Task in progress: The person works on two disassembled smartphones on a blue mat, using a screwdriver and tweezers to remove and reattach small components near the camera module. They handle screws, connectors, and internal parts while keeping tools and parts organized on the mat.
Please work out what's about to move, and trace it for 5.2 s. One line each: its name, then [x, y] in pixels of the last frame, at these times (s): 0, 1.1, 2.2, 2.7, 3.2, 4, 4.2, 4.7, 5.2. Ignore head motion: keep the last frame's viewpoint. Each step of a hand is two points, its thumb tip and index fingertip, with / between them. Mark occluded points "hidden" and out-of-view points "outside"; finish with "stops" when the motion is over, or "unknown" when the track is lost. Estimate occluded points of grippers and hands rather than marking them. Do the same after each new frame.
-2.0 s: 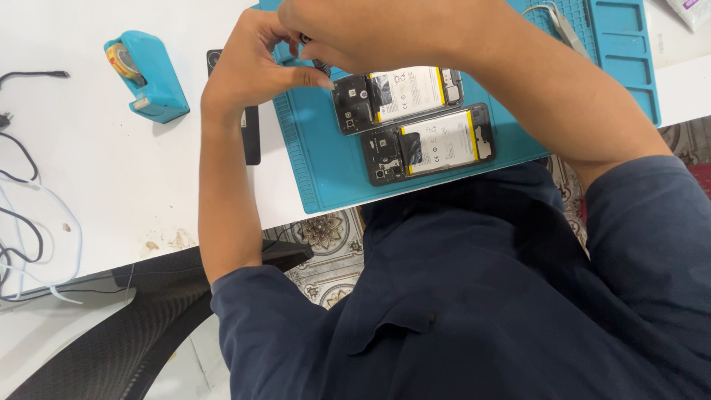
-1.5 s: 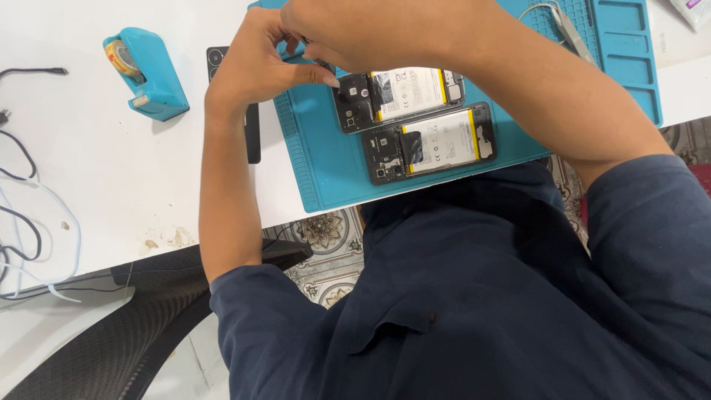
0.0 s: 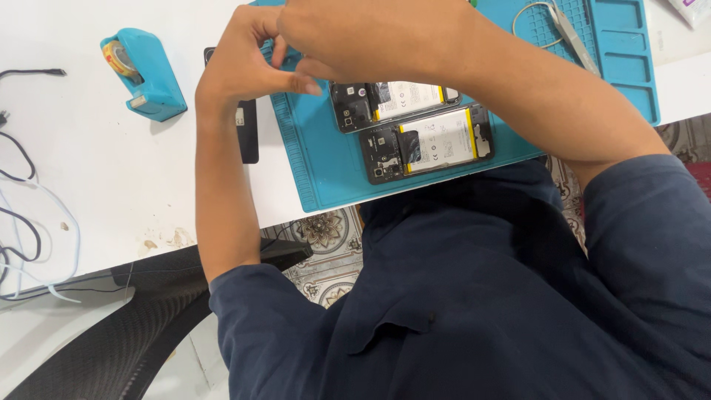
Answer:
dark gray precision screwdriver: hidden [340, 3] hidden [322, 65] [327, 65] hidden hidden hidden hidden
left hand: [315, 92]/[281, 66] [357, 47]/[356, 33] [327, 38]/[318, 12] [327, 42]/[325, 20] [327, 40]/[320, 17] [331, 48]/[334, 30] [334, 50]/[327, 32] [331, 52]/[337, 30] [332, 49]/[334, 30]

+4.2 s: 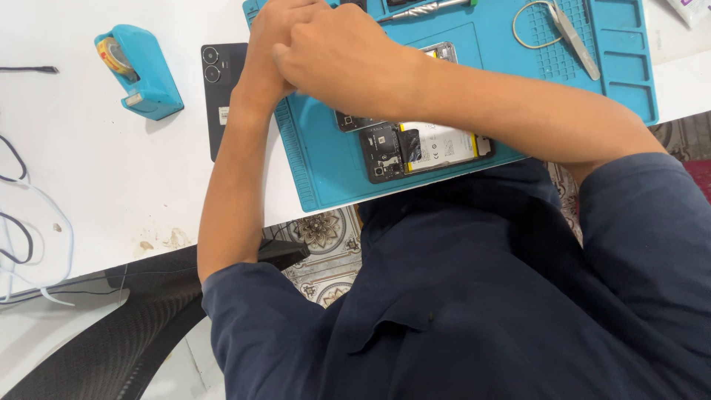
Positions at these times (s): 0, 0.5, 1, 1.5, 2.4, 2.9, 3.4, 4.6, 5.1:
left hand: [334, 47]/[327, 28] [331, 49]/[337, 26] [332, 46]/[334, 26] [330, 44]/[334, 26] [332, 48]/[323, 28] [343, 42]/[340, 21] [366, 41]/[368, 22] [356, 63]/[351, 21] [352, 42]/[353, 24]

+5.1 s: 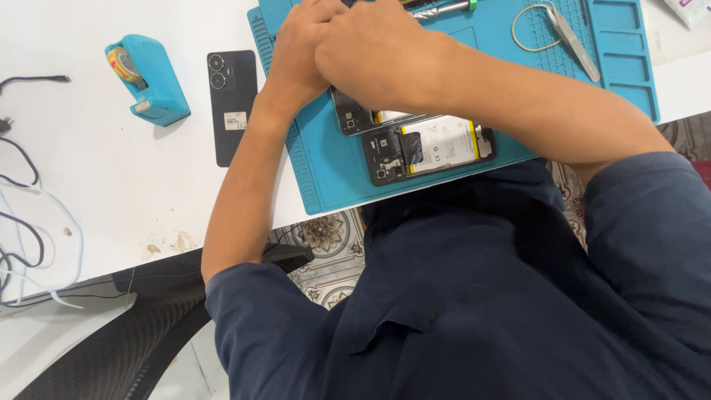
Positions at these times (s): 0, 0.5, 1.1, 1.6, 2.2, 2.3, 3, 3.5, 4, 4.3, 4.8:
left hand: [354, 47]/[354, 30] [356, 50]/[360, 24] [353, 50]/[359, 26] [351, 51]/[350, 33] [348, 60]/[343, 35] [346, 51]/[348, 32] [345, 55]/[343, 37] [355, 58]/[358, 42] [375, 47]/[369, 41] [360, 51]/[356, 39] [358, 94]/[368, 87]
right hand: [358, 72]/[363, 63] [363, 92]/[363, 63] [362, 84]/[367, 67] [359, 78]/[358, 72] [370, 92]/[357, 86] [359, 91]/[360, 80] [361, 81]/[352, 77] [378, 32]/[388, 25] [365, 35]/[377, 22] [362, 63]/[372, 43] [369, 86]/[369, 64]

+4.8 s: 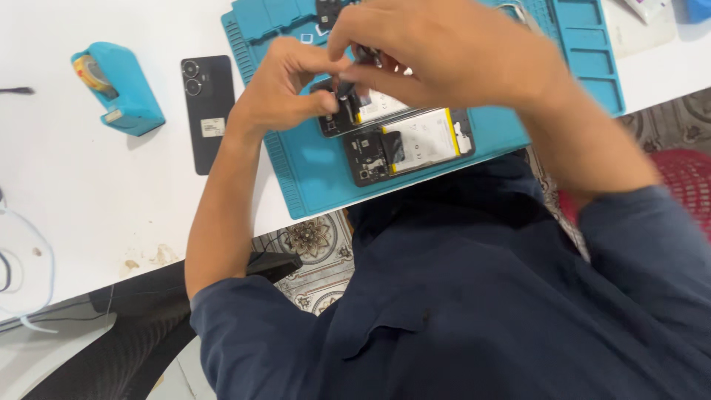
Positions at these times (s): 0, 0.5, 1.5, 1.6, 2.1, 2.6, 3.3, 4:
dark gray precision screwdriver: [358, 67] [354, 89] [347, 99] [348, 99] [349, 103] [351, 106] hidden hidden
left hand: [337, 92]/[347, 85] [358, 119]/[356, 110] [352, 123]/[360, 108] [352, 123]/[359, 109] [359, 128]/[348, 104] [366, 135]/[350, 107] [356, 133]/[359, 101] [352, 154]/[339, 111]
right hand: [348, 82]/[347, 60] [353, 99]/[344, 70] [349, 100]/[339, 85] [347, 102]/[340, 87] [347, 108]/[333, 93] [346, 122]/[347, 100] [342, 117]/[354, 103] [344, 123]/[356, 107]

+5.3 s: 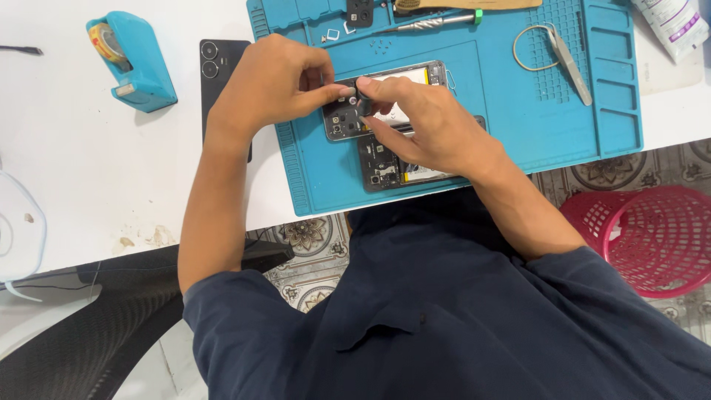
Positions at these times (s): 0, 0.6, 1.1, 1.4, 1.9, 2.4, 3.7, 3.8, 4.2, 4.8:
dark gray precision screwdriver: [366, 102] [365, 108] [356, 117] hidden hidden hidden hidden hidden hidden [428, 21]
left hand: [346, 94]/[324, 85] [343, 94]/[329, 77] [344, 93]/[331, 75] [348, 92]/[328, 77] [346, 92]/[325, 77] [340, 92]/[324, 76] [340, 89]/[330, 74] [341, 89]/[330, 75] [345, 86]/[332, 69] [393, 50]/[385, 42]
right hand: [370, 123]/[364, 82] [361, 127]/[355, 90] [351, 123]/[359, 97] [356, 142]/[350, 117] [363, 128]/[346, 114] [359, 136]/[339, 119] [373, 121]/[371, 119] [372, 121]/[373, 119] [379, 109]/[374, 102] [415, 39]/[409, 25]

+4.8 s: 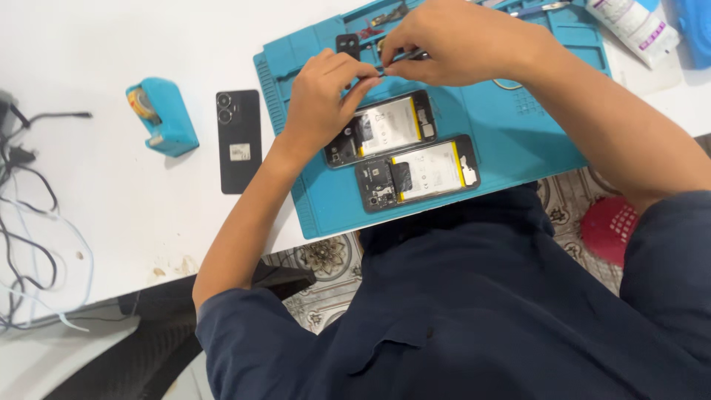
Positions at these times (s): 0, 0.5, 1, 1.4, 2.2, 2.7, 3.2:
dark gray precision screwdriver: [407, 57] [423, 41] [398, 42] [374, 31] [383, 37] [380, 44] [375, 69]
left hand: [379, 84]/[371, 79] [371, 77]/[366, 70] [369, 60]/[361, 56] [340, 46]/[331, 57] [319, 50]/[323, 67] [379, 77]/[353, 63] [386, 80]/[378, 67]
right hand: [396, 74]/[391, 62] [412, 58]/[408, 39] [399, 53]/[393, 35] [400, 35]/[398, 15] [407, 29]/[403, 11] [407, 35]/[400, 19] [389, 78]/[385, 47]

